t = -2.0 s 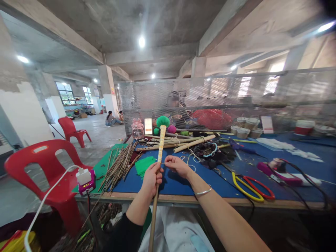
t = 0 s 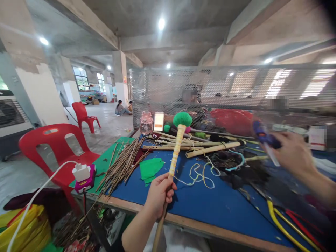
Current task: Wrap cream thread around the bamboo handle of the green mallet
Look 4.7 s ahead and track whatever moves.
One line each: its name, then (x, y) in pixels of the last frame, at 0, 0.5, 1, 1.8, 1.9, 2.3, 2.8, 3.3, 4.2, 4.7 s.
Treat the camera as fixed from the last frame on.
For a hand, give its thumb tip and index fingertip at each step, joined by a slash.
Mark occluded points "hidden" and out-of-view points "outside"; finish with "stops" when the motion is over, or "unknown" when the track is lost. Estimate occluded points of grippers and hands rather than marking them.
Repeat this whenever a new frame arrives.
blue hot glue gun: (264, 137) (212, 172) (211, 176) (209, 184) (208, 184) (205, 185) (204, 186) (212, 189) hidden hidden
cream thread: (200, 175) (195, 178) (198, 180) (203, 174) (202, 173) (202, 174) (202, 173) (203, 172) (207, 173) (204, 175)
left hand: (174, 178)/(173, 180) (177, 180)/(178, 183) (176, 180)/(178, 176) (179, 184)/(179, 178) (179, 183)/(179, 178) (180, 184)/(180, 183) (180, 184)/(180, 179) (180, 185)/(180, 182) (180, 182)/(179, 177) (180, 182)/(181, 179)
right hand: (260, 142)/(266, 136) (215, 190)/(216, 201) unknown

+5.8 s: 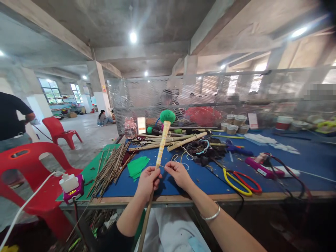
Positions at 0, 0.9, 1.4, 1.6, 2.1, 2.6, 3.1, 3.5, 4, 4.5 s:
left hand: (160, 168)/(158, 172) (164, 169)/(160, 173) (161, 170)/(161, 173) (162, 169)/(166, 172) (164, 169)/(161, 172) stops
right hand: (165, 167)/(166, 171) (164, 165)/(161, 156) (162, 166)/(165, 168) (164, 163)/(166, 165) (164, 162)/(166, 165) (164, 161)/(165, 164) (163, 162)/(165, 164) (163, 163)/(159, 159) stops

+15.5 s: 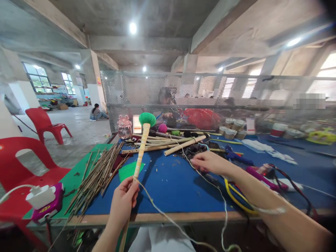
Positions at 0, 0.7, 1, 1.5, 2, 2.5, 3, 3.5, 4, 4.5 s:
green-headed bamboo mallet: (136, 174) (136, 173) (136, 173) (136, 173) (142, 170) (151, 166) (156, 164) stops
cream thread: (218, 193) (195, 154) (191, 147) (192, 134) (198, 210) (171, 205) (173, 205) stops

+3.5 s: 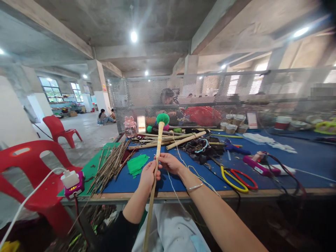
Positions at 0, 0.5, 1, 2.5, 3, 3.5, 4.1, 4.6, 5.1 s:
left hand: (157, 160)/(159, 163) (160, 162)/(161, 164) (161, 161)/(161, 165) (163, 163)/(159, 165) (160, 163)/(160, 167) (160, 164)/(160, 166) (160, 164)/(147, 157) (161, 164)/(149, 157) (160, 163)/(156, 161)

